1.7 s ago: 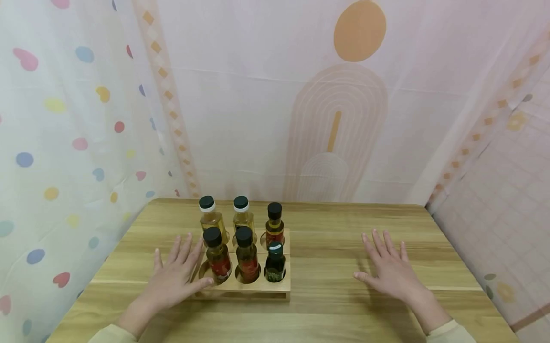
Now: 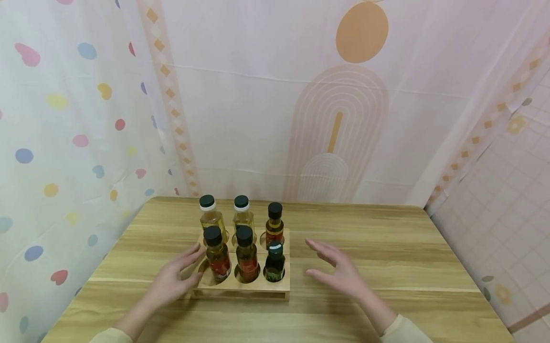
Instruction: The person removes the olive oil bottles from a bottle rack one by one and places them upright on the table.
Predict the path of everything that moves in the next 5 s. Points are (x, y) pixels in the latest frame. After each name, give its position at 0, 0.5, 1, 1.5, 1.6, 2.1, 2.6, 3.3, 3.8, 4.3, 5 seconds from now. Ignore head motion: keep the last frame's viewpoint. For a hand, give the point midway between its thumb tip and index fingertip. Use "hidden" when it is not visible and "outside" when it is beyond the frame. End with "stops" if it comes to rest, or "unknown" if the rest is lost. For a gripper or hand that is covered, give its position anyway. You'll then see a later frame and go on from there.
small dark green olive oil bottle: (274, 264) (274, 264) (274, 264) (274, 264) (274, 264) (280, 257) (308, 248) (357, 240) (372, 239) (376, 237) (378, 234)
right hand: (294, 254) (276, 250) (262, 248) (259, 248) (259, 248) (271, 239) (298, 230) (347, 223) (362, 222) (367, 220) (370, 216)

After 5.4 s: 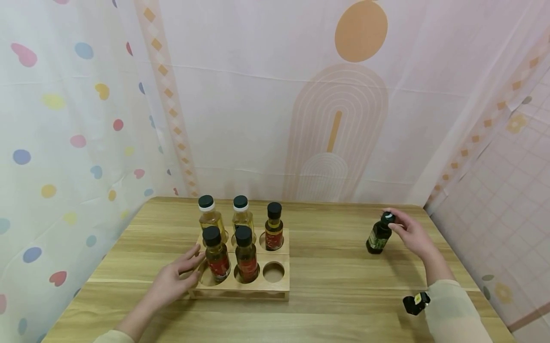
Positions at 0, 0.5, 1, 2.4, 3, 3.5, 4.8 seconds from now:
right hand: (372, 215) (377, 213) (385, 221) (338, 237) (302, 241) (275, 247) (229, 235)

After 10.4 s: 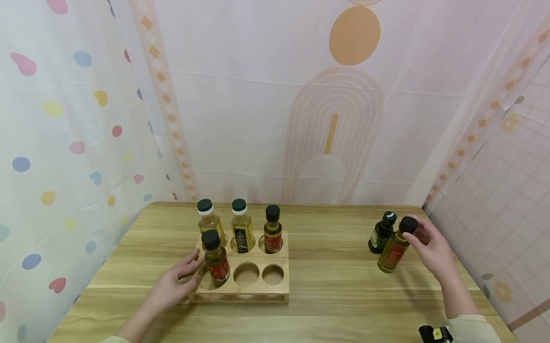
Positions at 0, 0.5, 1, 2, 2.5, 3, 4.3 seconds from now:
right hand: (391, 224) (393, 218) (374, 214) (301, 231) (276, 241) (253, 252) (201, 244)

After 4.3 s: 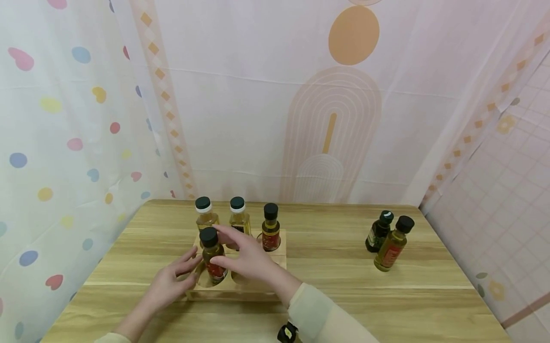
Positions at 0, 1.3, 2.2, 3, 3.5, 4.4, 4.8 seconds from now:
olive oil bottle with red label and black cap: (213, 256) (214, 259) (228, 247) (271, 242) (307, 243) (364, 257) (383, 261)
right hand: (200, 241) (194, 239) (214, 222) (260, 218) (297, 221) (358, 233) (379, 238)

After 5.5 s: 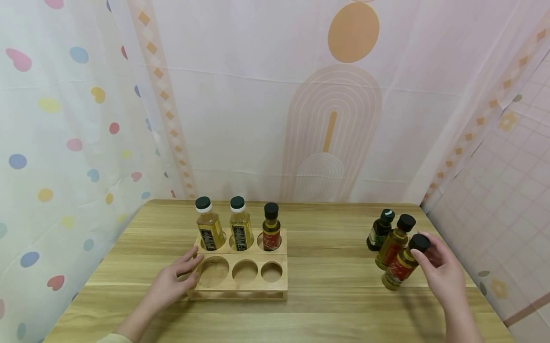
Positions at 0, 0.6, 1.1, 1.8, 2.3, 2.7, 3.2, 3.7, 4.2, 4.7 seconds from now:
right hand: (401, 240) (408, 240) (408, 239) (403, 230) (379, 222) (346, 219) (306, 219) (283, 216) (265, 212) (258, 209)

